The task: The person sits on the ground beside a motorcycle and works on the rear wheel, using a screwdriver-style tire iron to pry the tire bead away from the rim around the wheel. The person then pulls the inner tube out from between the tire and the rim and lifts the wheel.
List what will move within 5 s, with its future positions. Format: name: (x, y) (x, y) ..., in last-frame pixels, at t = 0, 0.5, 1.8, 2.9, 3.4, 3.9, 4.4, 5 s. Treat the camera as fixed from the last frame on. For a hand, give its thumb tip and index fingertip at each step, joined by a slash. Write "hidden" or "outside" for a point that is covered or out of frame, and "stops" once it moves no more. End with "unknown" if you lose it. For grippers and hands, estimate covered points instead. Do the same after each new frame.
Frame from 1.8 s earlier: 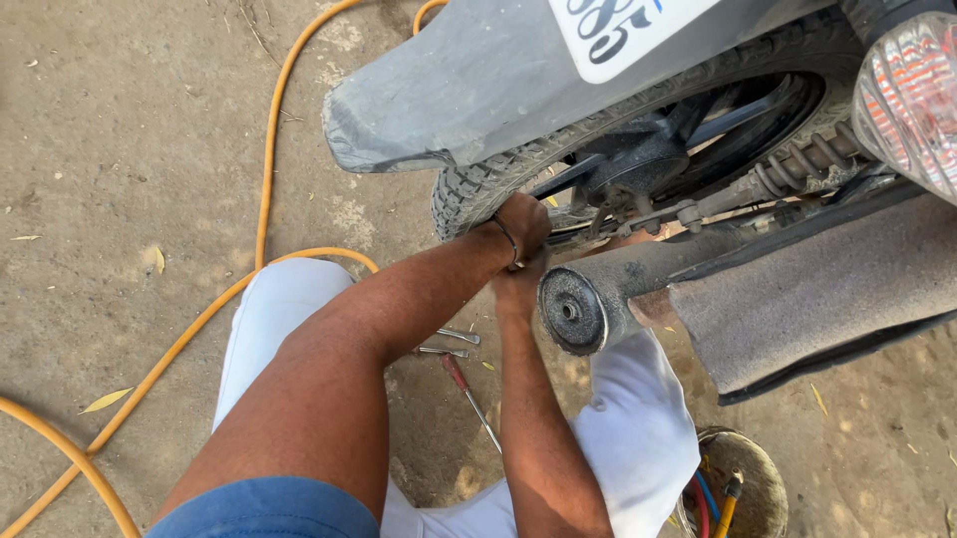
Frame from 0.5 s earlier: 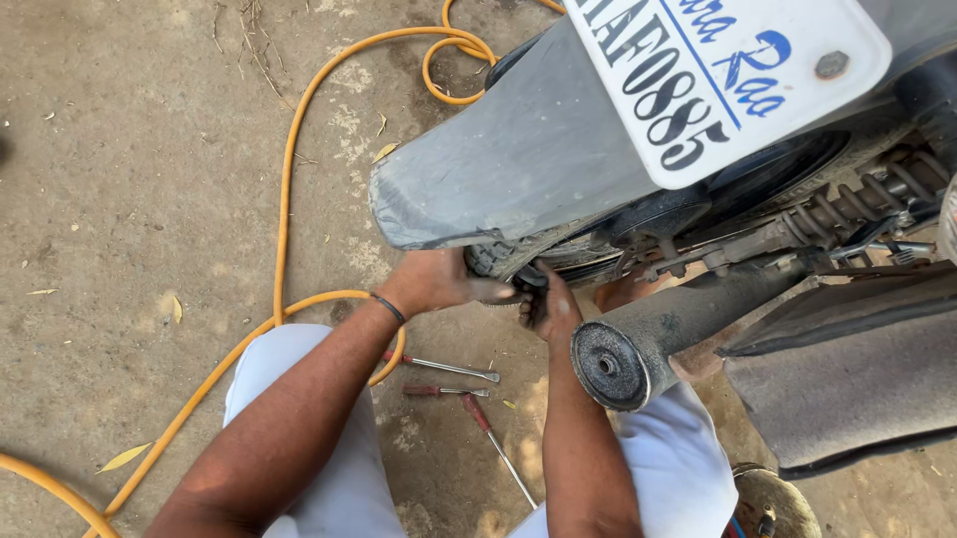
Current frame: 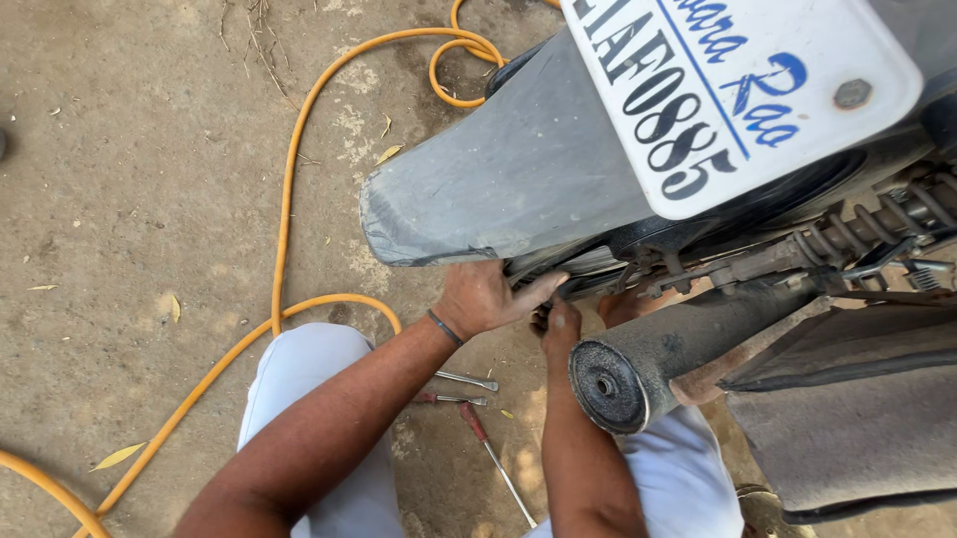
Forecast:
motorcycle rear wheel with black tire: (628, 247) (634, 254) (652, 227) (664, 242) (588, 213) (601, 207) (602, 194) (578, 236)
black inner tube with blue stripe: (544, 308) (558, 304) (557, 308) (559, 297) (521, 282) (527, 277) (560, 242) (616, 254)
left hand: (551, 285)/(508, 272) (531, 272)/(494, 255) (531, 266)/(498, 222) (545, 253)/(512, 223) (509, 257)/(467, 236) (519, 263)/(487, 202) (530, 248)/(488, 185) (528, 254)/(477, 264)
right hand: (553, 279)/(548, 294) (582, 312)/(639, 324) (606, 296)/(596, 320) (639, 308)/(631, 328) (586, 309)/(583, 324) (574, 286)/(574, 301) (605, 305)/(603, 317) (563, 321)/(565, 329)

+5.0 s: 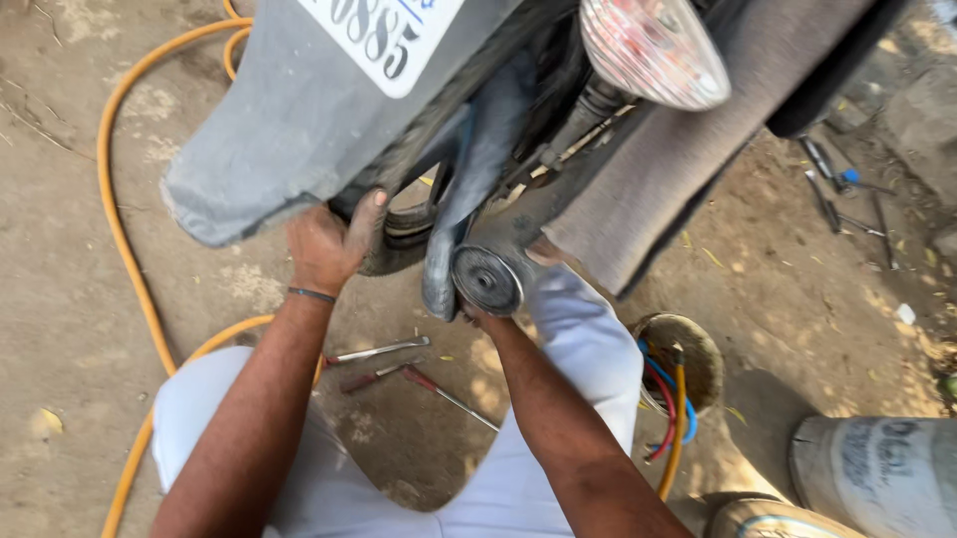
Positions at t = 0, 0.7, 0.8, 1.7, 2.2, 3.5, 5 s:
motorcycle rear wheel with black tire: (419, 172) (421, 168) (422, 172) (418, 172) (421, 175) (407, 201) (411, 187)
black inner tube with blue stripe: (471, 179) (500, 213) (486, 220) (482, 211) (486, 228) (473, 280) (479, 262)
left hand: (381, 205)/(341, 235) (400, 206)/(362, 194) (396, 193)/(361, 187) (344, 169)/(344, 165) (389, 205)/(365, 192) (364, 187)/(357, 192) (406, 178)/(383, 167)
right hand: (452, 257)/(458, 265) (444, 230)/(453, 235) (453, 228)/(462, 232) (468, 294)/(468, 297) (456, 242)/(458, 246) (425, 340)/(438, 299) (466, 302)/(484, 303)

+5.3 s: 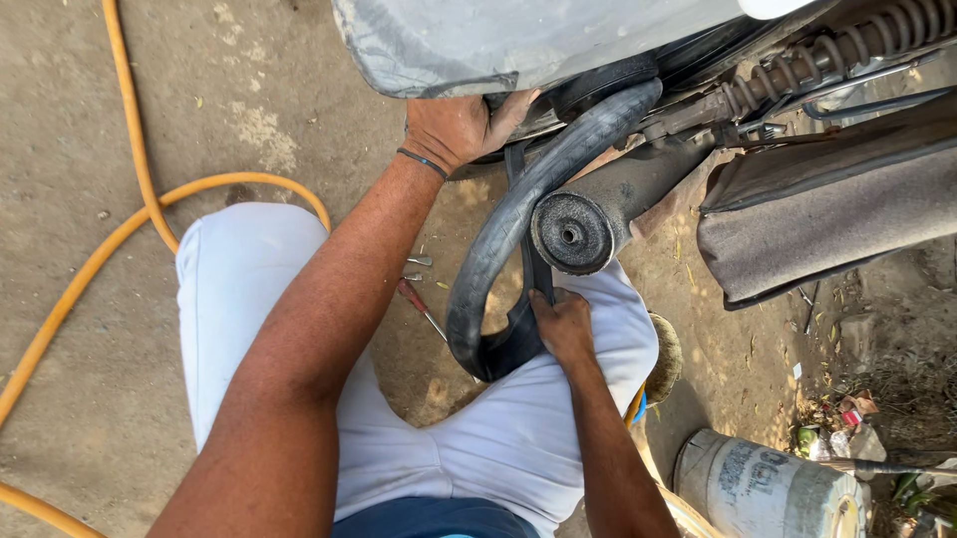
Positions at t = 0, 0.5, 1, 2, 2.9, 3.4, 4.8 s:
motorcycle rear wheel with black tire: (568, 102) (540, 103) (530, 103) (520, 90) stops
black inner tube with blue stripe: (501, 232) (507, 169) (488, 170) (467, 144) (514, 166) (501, 156) (552, 124)
left hand: (536, 93)/(508, 67) (451, 71)/(446, 70) (465, 57)/(453, 48) (384, 223)/(369, 208) (513, 196)/(486, 173) (467, 186)/(454, 125) (512, 161)/(554, 88)
right hand: (529, 289)/(543, 303) (462, 217)/(466, 195) (455, 224)/(472, 176) (478, 186)/(493, 161) (451, 232)/(446, 215) (528, 145)/(514, 139) (502, 149)/(510, 141)

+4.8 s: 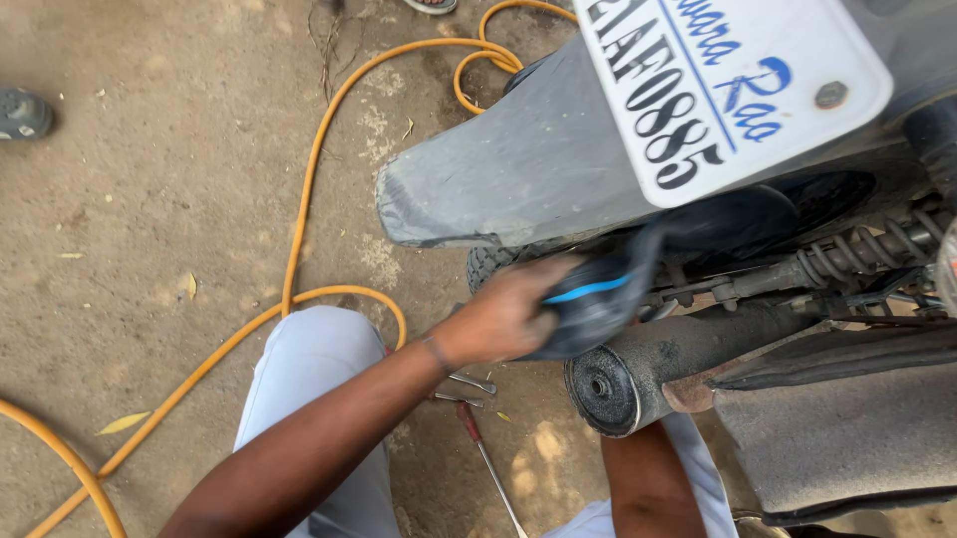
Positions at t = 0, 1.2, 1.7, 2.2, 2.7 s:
motorcycle rear wheel with black tire: (673, 247) (624, 272) (615, 261) (631, 258) (623, 255)
black inner tube with blue stripe: (621, 284) (625, 316) (621, 304) (619, 299) (607, 310)
left hand: (542, 317)/(585, 256) (571, 287)/(565, 264) (580, 266)/(527, 259) (572, 275)/(523, 263) (572, 258)/(528, 216)
right hand: (585, 300)/(596, 293) (595, 307)/(609, 299) (553, 334)/(567, 323) (543, 311)/(561, 305) (522, 326)/(539, 316)

